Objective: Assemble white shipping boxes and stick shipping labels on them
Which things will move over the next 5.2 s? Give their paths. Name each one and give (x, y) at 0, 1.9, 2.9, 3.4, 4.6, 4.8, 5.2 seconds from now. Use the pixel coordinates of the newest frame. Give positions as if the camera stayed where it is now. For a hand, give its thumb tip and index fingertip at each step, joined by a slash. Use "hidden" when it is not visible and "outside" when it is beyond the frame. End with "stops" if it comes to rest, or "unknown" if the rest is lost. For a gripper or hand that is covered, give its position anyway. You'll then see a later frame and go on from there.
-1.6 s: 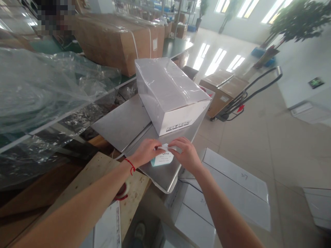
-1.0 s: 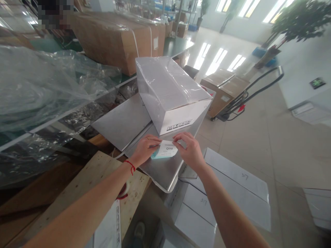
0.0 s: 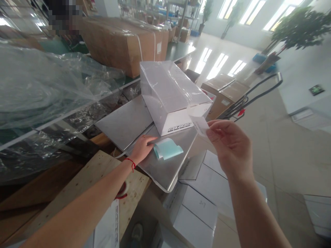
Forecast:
white printed shipping label: (200, 125) (100, 197) (105, 219) (90, 223) (104, 222) (97, 228) (89, 238)
label roll with turquoise backing: (167, 149) (171, 157) stops
white shipping box: (107, 227) outside outside (42, 232) stops
right hand: (207, 131)/(209, 131) (100, 200)/(106, 199) (102, 231)/(106, 232) (100, 224)/(92, 225) (124, 221)/(117, 225) (118, 218)/(109, 227) (107, 222)/(98, 233)

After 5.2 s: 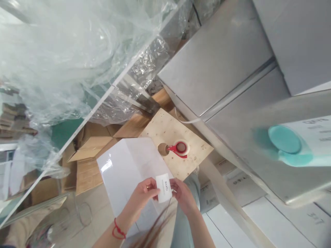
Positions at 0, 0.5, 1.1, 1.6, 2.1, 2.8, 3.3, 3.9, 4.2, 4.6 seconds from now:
white printed shipping label: (164, 187) (169, 189) (143, 198) (131, 196) (128, 198) (127, 194) (128, 189) (124, 190) (125, 190) (128, 190)
left hand: (161, 191)/(158, 192) (164, 195)/(160, 195) (140, 202)/(134, 207) (127, 198)/(126, 202) (123, 202)/(121, 205) (121, 197)/(120, 200) (121, 194)/(120, 198) (117, 195)/(115, 199) (119, 194)/(118, 198) (124, 193)/(122, 197)
right hand: (175, 179)/(169, 183) (176, 181)/(168, 184) (152, 172)/(148, 166) (143, 182)/(138, 173) (145, 173)/(143, 165) (150, 182)/(147, 173) (152, 173)/(149, 168) (152, 167)/(153, 161) (151, 172)/(149, 165) (151, 178)/(144, 171)

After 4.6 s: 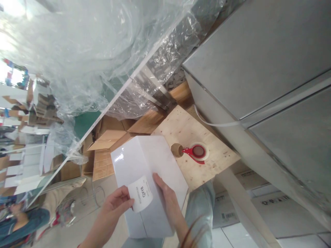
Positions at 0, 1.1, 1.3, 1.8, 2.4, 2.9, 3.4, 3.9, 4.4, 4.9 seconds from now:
white printed shipping label: (140, 194) (169, 173) (167, 162) (163, 164) (164, 167) (166, 168) (164, 168) (163, 167) stops
left hand: (136, 198)/(134, 201) (163, 174)/(162, 179) (162, 163)/(161, 167) (160, 163)/(158, 168) (164, 167)/(161, 170) (162, 168)/(162, 171) (161, 168)/(161, 170) (161, 168)/(160, 169) (155, 168)/(157, 162) (149, 162)/(143, 148)
right hand: (164, 183)/(157, 173) (176, 168)/(176, 171) (173, 158)/(174, 162) (167, 159)/(167, 162) (169, 162)/(169, 165) (171, 163)/(171, 166) (168, 163)/(169, 166) (168, 163)/(168, 166) (170, 165)/(172, 162) (160, 185)/(161, 170)

